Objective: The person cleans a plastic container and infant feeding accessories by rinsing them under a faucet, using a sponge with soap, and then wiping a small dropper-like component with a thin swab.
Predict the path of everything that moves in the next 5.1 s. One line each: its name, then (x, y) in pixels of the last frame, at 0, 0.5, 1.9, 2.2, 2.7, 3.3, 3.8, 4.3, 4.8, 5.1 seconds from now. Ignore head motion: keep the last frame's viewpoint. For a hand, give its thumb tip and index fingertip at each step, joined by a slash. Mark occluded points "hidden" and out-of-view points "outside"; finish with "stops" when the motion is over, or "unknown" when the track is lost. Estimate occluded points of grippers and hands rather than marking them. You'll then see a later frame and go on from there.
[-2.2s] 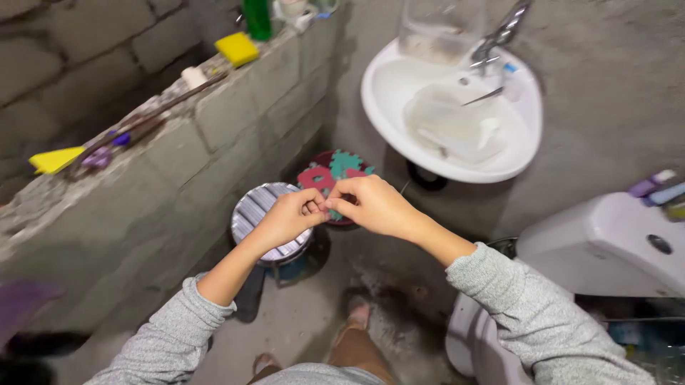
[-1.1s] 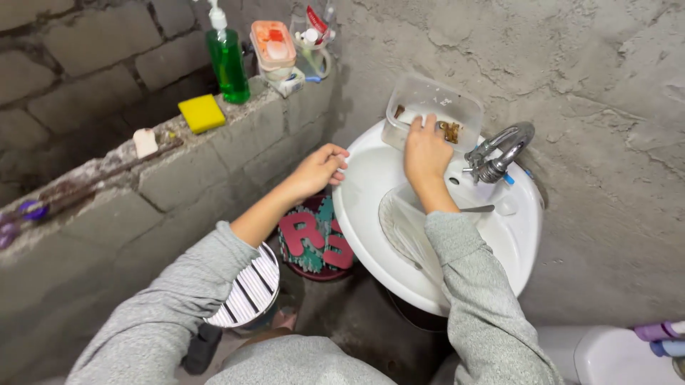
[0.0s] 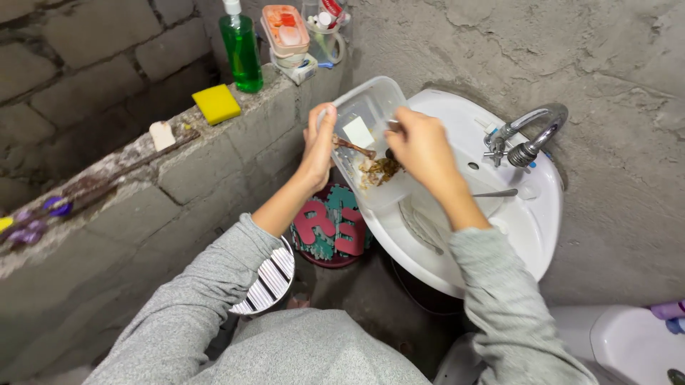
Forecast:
clear rectangular plastic container: (375, 143) (324, 170) outside outside outside outside outside outside outside outside
metal spoon: (392, 148) (321, 196) outside outside outside outside outside outside outside outside
brown food scraps: (379, 170) (331, 218) outside outside outside outside outside outside outside outside
left hand: (327, 110)/(330, 105) (259, 138)/(275, 133) outside outside outside outside outside outside outside outside
right hand: (387, 132)/(396, 126) (336, 200)/(332, 197) outside outside (17, 349)/(14, 356) (6, 361)/(6, 362) outside outside outside outside

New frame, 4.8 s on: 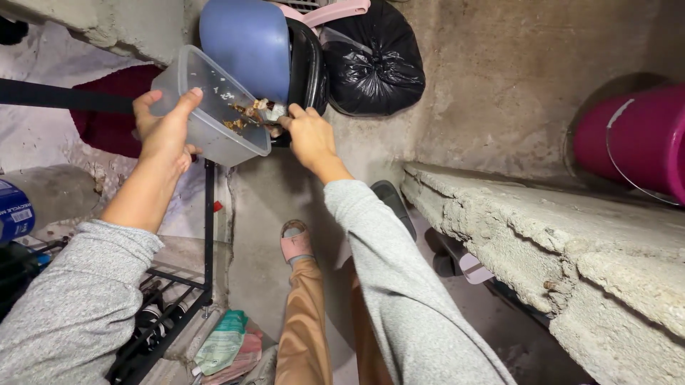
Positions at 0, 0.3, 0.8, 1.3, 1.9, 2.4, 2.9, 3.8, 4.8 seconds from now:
clear rectangular plastic container: (213, 106) (216, 109) (216, 112) (213, 107) (207, 114) (208, 111) (207, 121) (203, 116) (203, 114)
metal spoon: (274, 113) (278, 116) (265, 125) (262, 128) (265, 123) (249, 126) (230, 96) (238, 114) (241, 116)
blue trash bin lid: (246, 47) (258, 51) (255, 54) (255, 48) (252, 56) (259, 49) (249, 55) (240, 60) (238, 62)
brown food scraps: (248, 113) (252, 107) (252, 117) (255, 114) (255, 114) (272, 129) stops
left hand: (197, 92)/(158, 92) (191, 89)/(156, 96) (202, 98)/(161, 95) (197, 102)/(160, 92) (193, 102)/(149, 104) (206, 100)/(157, 97) (202, 110)/(157, 99) (192, 108)/(148, 95) (189, 105)/(147, 90)
right hand: (297, 135)/(281, 121) (312, 136)/(287, 121) (284, 151)/(264, 146) (279, 161)/(261, 144) (286, 148)/(275, 132) (268, 152)/(253, 135) (257, 103)/(253, 98) (269, 127)/(253, 115) (271, 130)/(253, 115)

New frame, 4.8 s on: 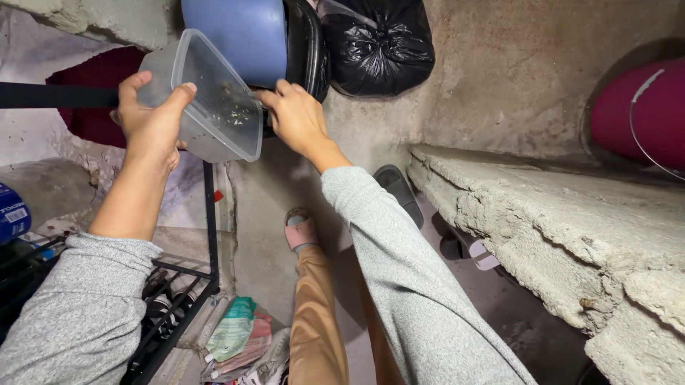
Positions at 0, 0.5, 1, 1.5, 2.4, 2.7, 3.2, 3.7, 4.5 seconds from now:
clear rectangular plastic container: (205, 96) (213, 99) (221, 103) (226, 106) (217, 100) (216, 100) (194, 107) (224, 153) (198, 200)
metal spoon: (244, 96) (256, 108) (264, 123) (287, 129) (294, 122) (287, 103) (262, 112) (244, 155) (226, 179)
blue trash bin lid: (238, 36) (245, 44) (255, 50) (259, 53) (259, 55) (266, 54) (244, 62) (239, 78) (220, 112)
left hand: (191, 87)/(147, 74) (197, 88)/(158, 76) (212, 84)/(167, 74) (216, 90)/(172, 85) (205, 85)/(160, 83) (204, 86)/(159, 83) (155, 112)/(132, 108) (161, 177)/(161, 153) (129, 230)/(148, 201)
right hand: (276, 109)/(257, 94) (280, 114)/(262, 102) (286, 144)/(268, 130) (323, 154)/(305, 133) (324, 125)/(311, 118) (318, 113)/(310, 109) (295, 129)/(294, 126) (275, 163)/(292, 161) (246, 114)/(233, 84)

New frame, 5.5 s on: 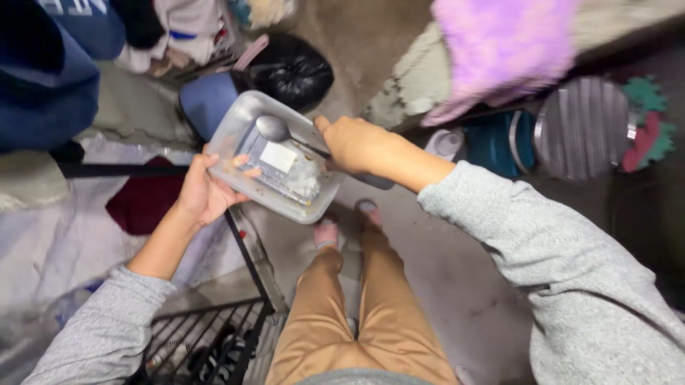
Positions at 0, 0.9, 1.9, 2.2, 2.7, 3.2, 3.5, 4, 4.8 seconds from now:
clear rectangular plastic container: (274, 156) outside outside outside outside outside outside outside outside
metal spoon: (291, 138) (676, 249) outside outside stops
left hand: (213, 155)/(234, 138) outside outside outside outside outside outside outside outside
right hand: (327, 169)/(326, 128) outside outside outside outside outside outside outside outside

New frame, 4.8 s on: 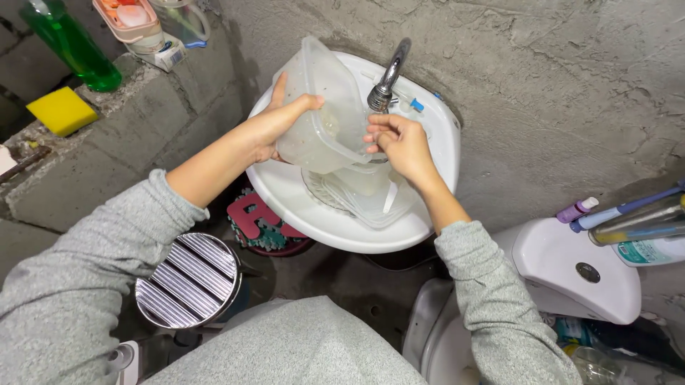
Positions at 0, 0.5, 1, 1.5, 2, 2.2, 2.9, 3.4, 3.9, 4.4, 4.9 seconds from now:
clear rectangular plastic container: (323, 107) (328, 134) (328, 142) (314, 98) (310, 74) (305, 59) (337, 50) (335, 42) (349, 46) (334, 57) (334, 57)
small white and blue dropper: hidden hidden hidden hidden hidden hidden hidden hidden (463, 69) (437, 129) (423, 133)
left hand: (321, 101)/(279, 77) (308, 93)/(329, 123) (283, 118)/(327, 135) (288, 105)/(268, 89) (308, 81)/(272, 92) (312, 65)/(267, 76) (338, 69)/(310, 45) (392, 89)/(397, 55) (370, 72)/(378, 54) (365, 134)/(372, 117) (363, 148)/(363, 146)
right hand: (378, 134)/(370, 122) (373, 123)/(366, 114) (394, 100)/(388, 89) (389, 112)/(394, 95) (385, 109)/(389, 116) (397, 111)/(396, 112) (411, 58)/(401, 55) (418, 66)/(395, 59) (453, 77)/(461, 64) (434, 132)/(436, 117) (387, 106)/(387, 103)

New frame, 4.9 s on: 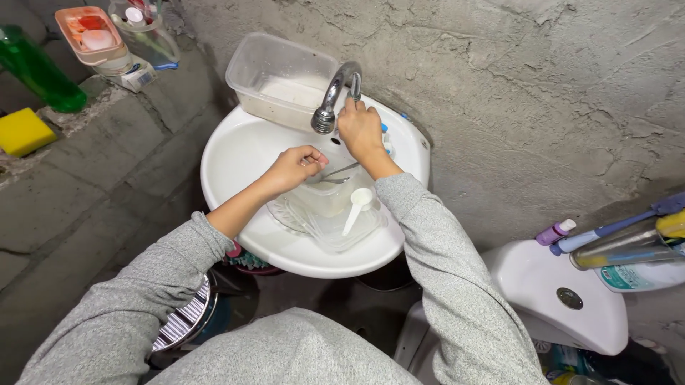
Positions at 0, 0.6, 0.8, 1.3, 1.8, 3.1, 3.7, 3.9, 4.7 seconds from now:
yellow square sponge: (24, 132) (24, 132) (24, 132) (61, 126) (100, 120) (111, 130) outside outside hidden
small white and blue dropper: (387, 148) (387, 148) (387, 148) (387, 148) (387, 148) (387, 148) (387, 148) (387, 148) (402, 154)
left hand: (322, 167)/(324, 164) (274, 201)/(278, 187) (248, 212)/(252, 197) (109, 149)/(88, 121) (82, 132)/(83, 120) (119, 135)/(122, 122) (122, 134)/(117, 117) (210, 180)/(220, 168) (394, 191)/(399, 174)
right hand: (348, 122)/(348, 119) (295, 186)/(306, 174) (256, 185)/(258, 174) (157, 161)/(167, 157) (138, 142)/(151, 140) (132, 130)/(137, 115) (125, 150)/(120, 134) (197, 172)/(194, 162) (394, 161)/(398, 147)

